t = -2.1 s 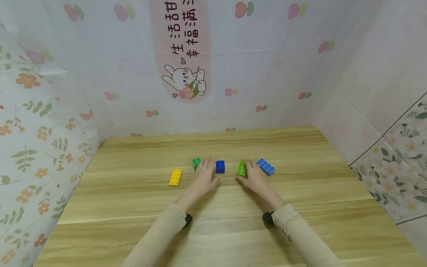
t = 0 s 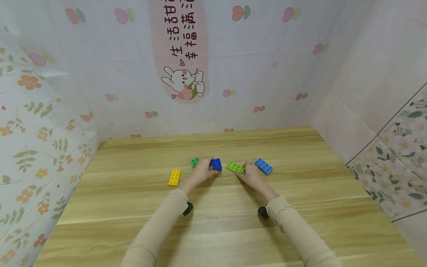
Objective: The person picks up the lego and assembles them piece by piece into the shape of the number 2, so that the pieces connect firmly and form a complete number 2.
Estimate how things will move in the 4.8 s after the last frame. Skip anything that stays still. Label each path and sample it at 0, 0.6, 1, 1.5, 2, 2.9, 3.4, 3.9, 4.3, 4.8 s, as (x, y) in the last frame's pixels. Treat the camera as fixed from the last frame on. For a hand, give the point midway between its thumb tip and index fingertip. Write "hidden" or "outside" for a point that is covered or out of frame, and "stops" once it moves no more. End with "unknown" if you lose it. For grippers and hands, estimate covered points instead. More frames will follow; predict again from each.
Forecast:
dark blue square brick: (216, 165) (214, 166) (215, 165) (216, 167) (219, 169) (221, 171) stops
lime green flat brick: (236, 168) (231, 173) (230, 176) stops
left hand: (219, 166) (217, 168) (217, 167) (219, 169) (222, 171) (224, 173) (224, 173) (224, 174) stops
right hand: (242, 172) (238, 173) (236, 176) stops

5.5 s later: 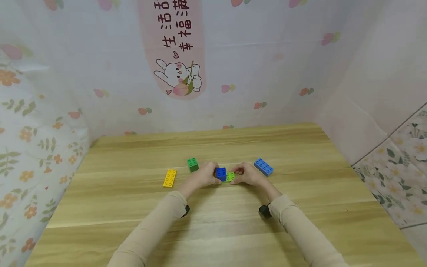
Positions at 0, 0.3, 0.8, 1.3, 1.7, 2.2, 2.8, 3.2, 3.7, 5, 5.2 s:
light blue long brick: (264, 167) (264, 167) (264, 167) (264, 167) (262, 167) (263, 168) (260, 166) (255, 163) (245, 162) (227, 171) (225, 172)
right hand: (233, 178) (233, 179) (233, 179) (246, 168) (263, 164) (267, 170) (266, 167) (260, 163) (251, 162) (233, 170) (231, 171)

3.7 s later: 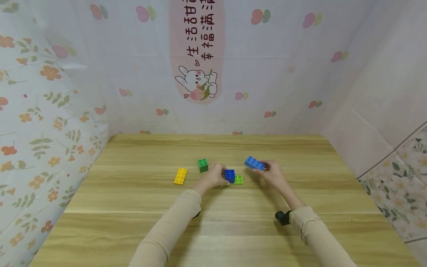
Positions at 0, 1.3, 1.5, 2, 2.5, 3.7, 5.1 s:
light blue long brick: (255, 164) (239, 171) (237, 171) (235, 170) (235, 169) (238, 170) (239, 171)
left hand: (231, 179) (231, 179) (230, 179) (231, 179) (231, 179) (232, 179) (206, 168)
right hand: (260, 166) (242, 172) stops

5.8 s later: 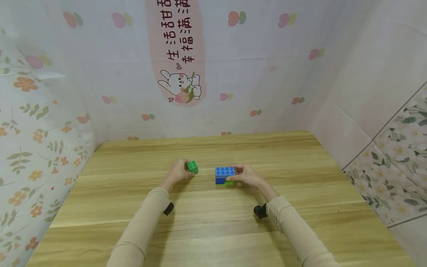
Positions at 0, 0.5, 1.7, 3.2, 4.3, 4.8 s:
green square brick: (192, 167) (194, 160) (221, 158) (230, 166) stops
left hand: (194, 170) (197, 165) (225, 163) (232, 169) stops

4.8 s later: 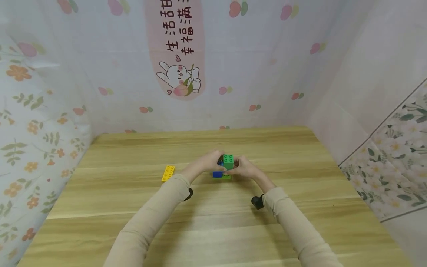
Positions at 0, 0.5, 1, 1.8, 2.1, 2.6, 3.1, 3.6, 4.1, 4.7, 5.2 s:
yellow flat brick: (168, 174) (168, 174) (168, 174) (168, 174) (168, 174) (168, 173) (172, 173) (180, 160) (198, 154) (218, 152) (225, 156)
left hand: (228, 165) (206, 164) (190, 163) (172, 166) (169, 171) (171, 175) (172, 177) (181, 163) (199, 156) (219, 154) (226, 156)
right hand: (227, 171) (227, 171) (229, 166) (228, 164) stops

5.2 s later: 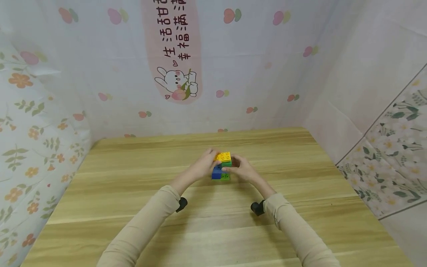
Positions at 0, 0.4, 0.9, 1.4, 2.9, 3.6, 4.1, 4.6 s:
lime green flat brick: (223, 177) (223, 177) (223, 177) (223, 177) (220, 181) (216, 184) (215, 183) (214, 181)
light blue long brick: (220, 170) (220, 170) (219, 170) (219, 170) (218, 170) (214, 169) (213, 167) (211, 166)
green square brick: (226, 164) (226, 164) (226, 164) (226, 164) (224, 165) (219, 161) (218, 159) (215, 157)
yellow flat brick: (222, 157) (223, 158) (224, 158) (225, 159) (219, 159) (214, 154) (212, 152) (210, 151)
left hand: (224, 158) (225, 158) (224, 159) (225, 160) (214, 171) (211, 173) stops

